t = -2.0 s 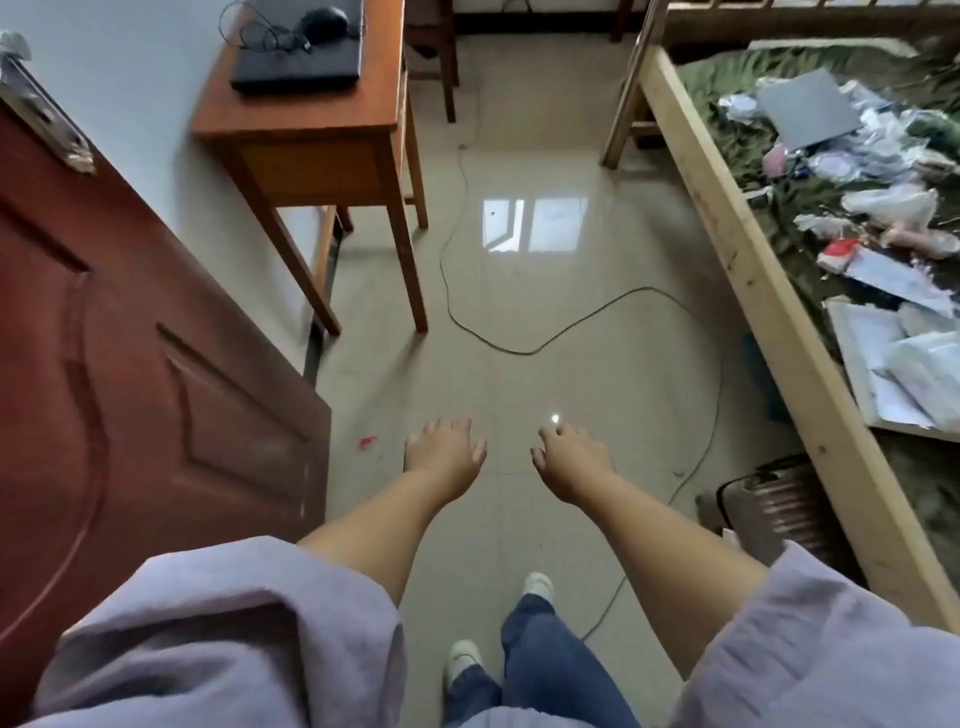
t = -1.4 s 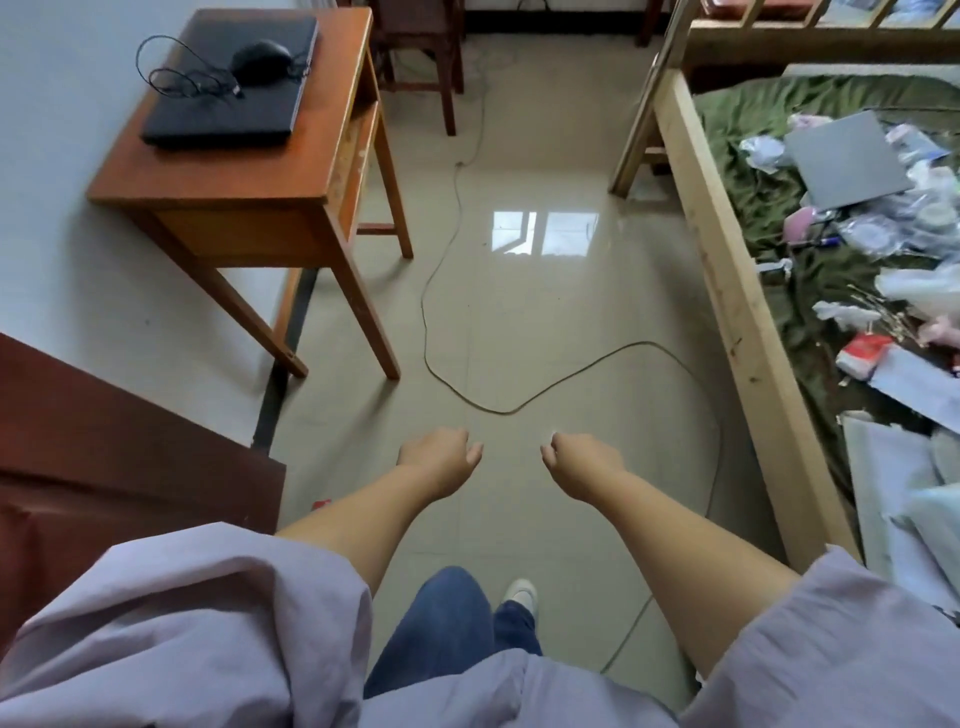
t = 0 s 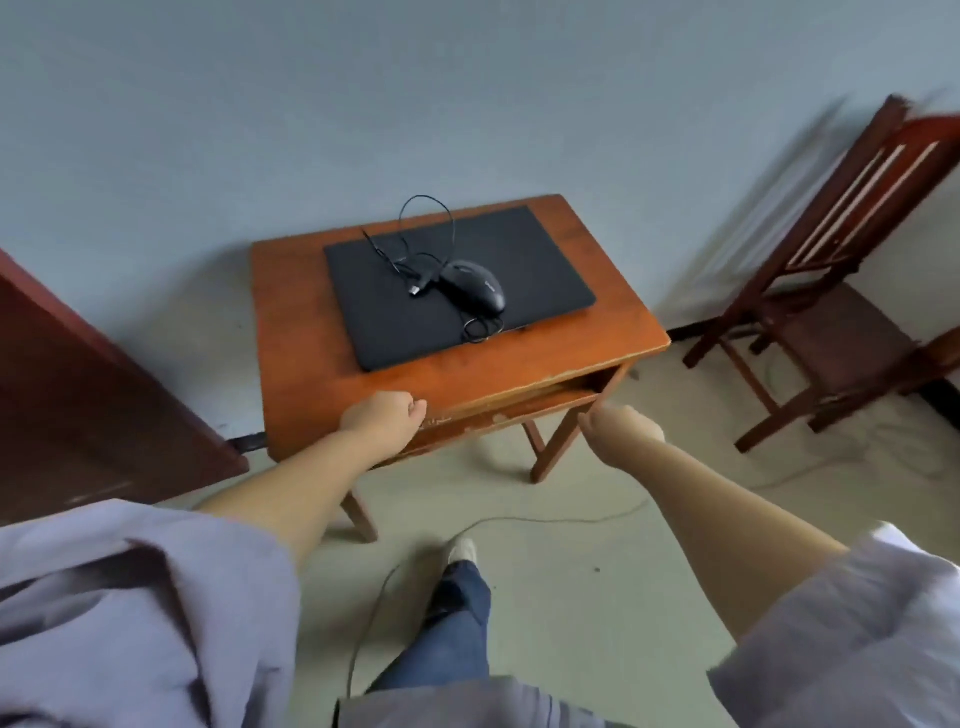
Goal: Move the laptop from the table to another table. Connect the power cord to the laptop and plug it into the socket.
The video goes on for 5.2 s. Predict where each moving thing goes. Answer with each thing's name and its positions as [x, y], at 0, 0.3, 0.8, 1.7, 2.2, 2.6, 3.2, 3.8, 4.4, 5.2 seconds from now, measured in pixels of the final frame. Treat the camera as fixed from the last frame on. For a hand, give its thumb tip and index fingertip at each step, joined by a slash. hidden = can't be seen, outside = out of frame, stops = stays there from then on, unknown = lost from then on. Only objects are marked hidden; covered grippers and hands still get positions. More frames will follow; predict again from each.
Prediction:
black Dell laptop: [458, 285] [458, 285] [460, 294] [622, 293] [939, 457] outside outside outside outside outside
black wired mouse: [473, 287] [473, 287] [473, 287] [636, 291] outside outside outside outside outside outside
left hand: [421, 397]/[403, 428] [342, 310]/[336, 339] [337, 286]/[323, 313] [525, 222]/[512, 256] [847, 335]/[806, 359] outside outside outside outside outside
right hand: [594, 421]/[594, 437] [577, 303]/[575, 315] [549, 249]/[562, 257] [758, 300]/[734, 329] outside outside outside outside outside outside

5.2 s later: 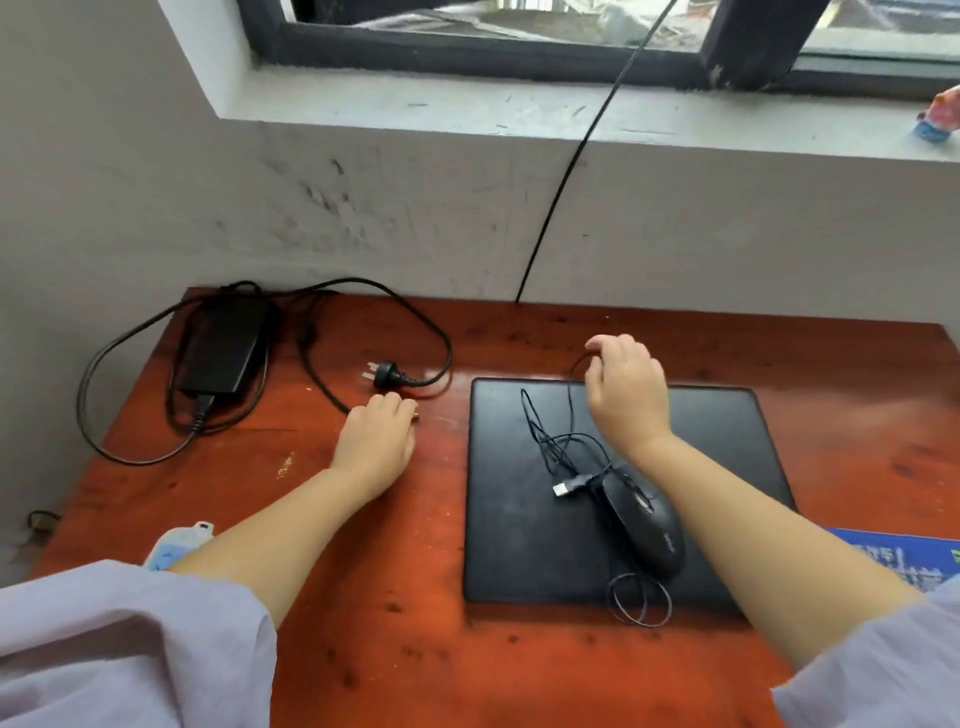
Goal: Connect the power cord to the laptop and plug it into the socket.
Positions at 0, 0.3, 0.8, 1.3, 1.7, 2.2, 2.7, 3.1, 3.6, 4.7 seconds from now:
black Dell laptop: [622, 492] [622, 492] [622, 480] [619, 482] [622, 481] [626, 486] [627, 485] [627, 486] [631, 493] [591, 495]
black charger cable with barrel connector: [375, 416] [396, 424] [438, 400] [452, 385] [455, 382] [457, 386] [452, 379] [460, 382] [459, 396] [425, 404]
black power cord with three-pin plug: [386, 375] [386, 375] [386, 375] [386, 375] [386, 375] [386, 375] [386, 375] [386, 375] [386, 375] [404, 345]
left hand: [408, 430]/[407, 414] [387, 421]/[394, 404] [435, 397]/[436, 391] [443, 383]/[449, 378] [446, 382]/[453, 376] [451, 384]/[458, 379] [446, 380]/[451, 375] [456, 382]/[461, 378] [454, 400]/[451, 397] [415, 386]/[400, 379]
right hand: [597, 361]/[593, 350] [481, 360]/[478, 356] [466, 367]/[486, 389] [477, 346]/[497, 376] [480, 337]/[495, 370] [478, 339]/[492, 368] [480, 336]/[492, 368] [477, 340]/[496, 370] [470, 362]/[489, 386] [453, 288]/[455, 315]

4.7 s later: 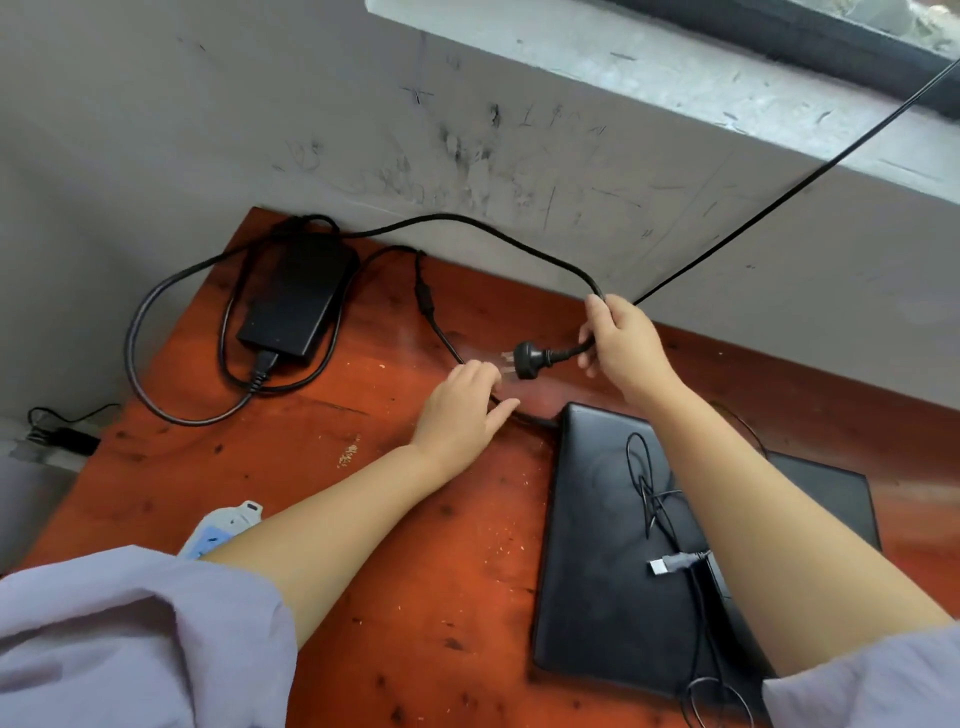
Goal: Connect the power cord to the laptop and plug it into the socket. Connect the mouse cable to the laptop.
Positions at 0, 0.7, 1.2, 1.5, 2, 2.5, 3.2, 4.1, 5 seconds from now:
black wired mouse: [727, 615] [727, 615] [727, 615] [727, 615] [727, 615] [727, 615] [727, 615] [727, 615] [880, 617]
black power cord with three-pin plug: [528, 360] [278, 495] [179, 568] [171, 573] [168, 569] [173, 575] [190, 575] [193, 576] hidden
left hand: [513, 399]/[495, 385] [305, 502]/[282, 455] [226, 599]/[164, 562] [220, 599]/[160, 564] [218, 598]/[161, 566] [219, 597]/[157, 564] [220, 598]/[161, 563] [498, 580]/[509, 540] [706, 544]/[706, 524]
right hand: [588, 298]/[584, 331] [326, 464]/[325, 469] [226, 512]/[213, 524] [205, 510]/[202, 521] [192, 514]/[197, 514] [177, 542]/[179, 515] [200, 551]/[211, 530] [650, 564]/[628, 542] [852, 629]/[902, 606]

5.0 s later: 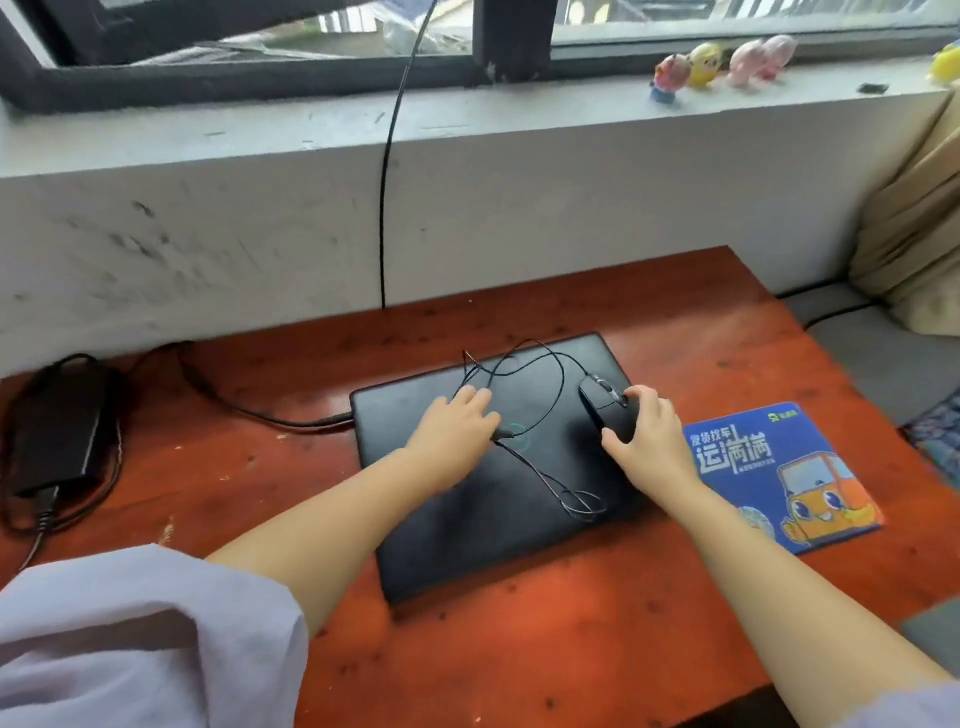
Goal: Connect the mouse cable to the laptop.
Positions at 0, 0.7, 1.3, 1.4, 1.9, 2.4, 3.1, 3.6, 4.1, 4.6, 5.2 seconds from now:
black Dell laptop: [502, 462] [502, 462] [502, 462] [502, 462] [516, 486] [529, 468] [545, 452] [553, 446] [559, 438] [549, 452] [540, 448]
black wired mouse: [612, 413] [801, 465] [808, 476] stops
left hand: [484, 433]/[481, 420] [709, 318]/[714, 324] [692, 304]/[676, 291] [659, 311]/[639, 291] [598, 338]/[579, 345] [603, 312]/[594, 326] [603, 299]/[600, 310] [604, 301]/[600, 314] [601, 300]/[596, 312] [597, 334]/[590, 344] [589, 362]/[572, 352]
right hand: [605, 433]/[626, 398] [785, 464]/[801, 444] [709, 309]/[696, 304] [720, 304]/[715, 295] [728, 296]/[721, 283] [669, 312]/[668, 330] [654, 316]/[658, 343] [653, 320]/[642, 319] [640, 336]/[634, 330] [626, 360]/[617, 354] [666, 369]/[651, 355]

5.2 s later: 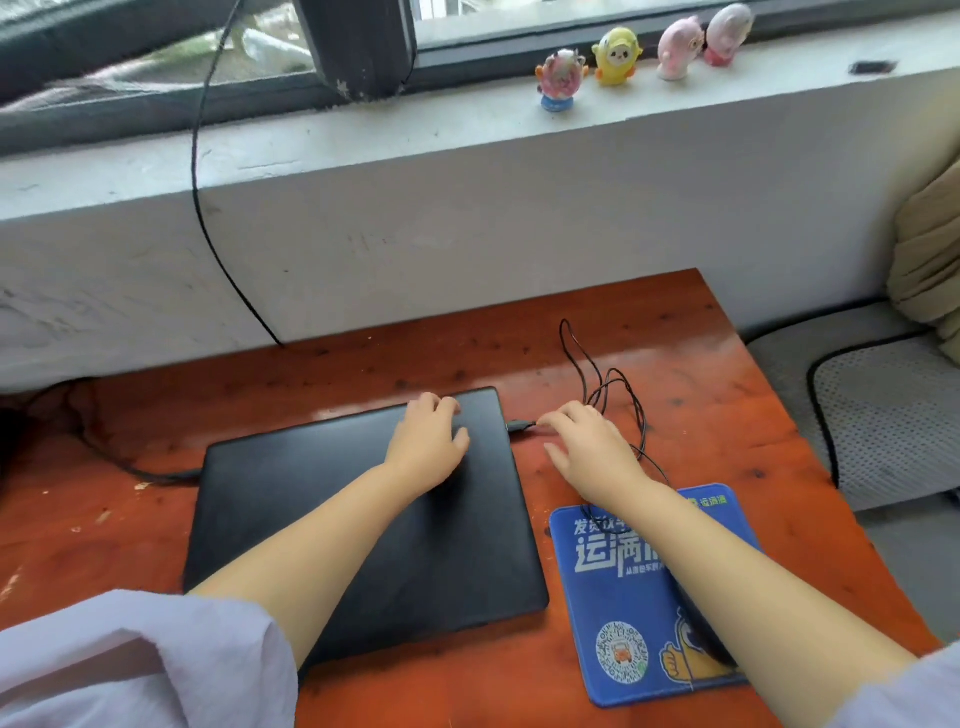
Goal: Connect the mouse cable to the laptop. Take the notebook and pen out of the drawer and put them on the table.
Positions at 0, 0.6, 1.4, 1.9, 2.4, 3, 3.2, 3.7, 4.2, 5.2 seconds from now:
left hand: [461, 425]/[454, 409] outside outside outside outside outside outside outside outside outside
right hand: [548, 441]/[539, 420] outside outside outside outside outside outside outside outside outside

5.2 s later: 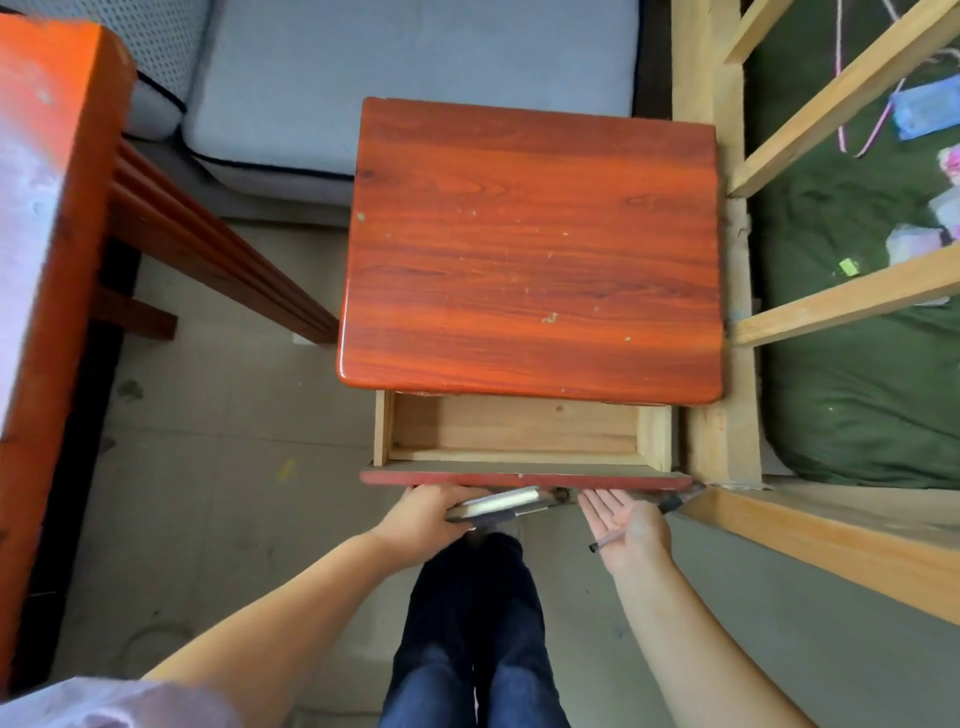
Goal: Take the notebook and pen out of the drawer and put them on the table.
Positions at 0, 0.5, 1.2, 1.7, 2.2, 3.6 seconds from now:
wooden drawer with red front: [525, 465] [525, 400] hidden hidden hidden hidden
grey ring-bound notebook: [502, 506] [486, 421] outside hidden hidden outside
black pen: [645, 518] [624, 427] [255, 427] hidden hidden outside
left hand: [467, 524]/[495, 506] [445, 441]/[471, 417] outside unknown
right hand: [610, 530]/[607, 494] [602, 428]/[593, 404] [232, 451]/[168, 487] unknown

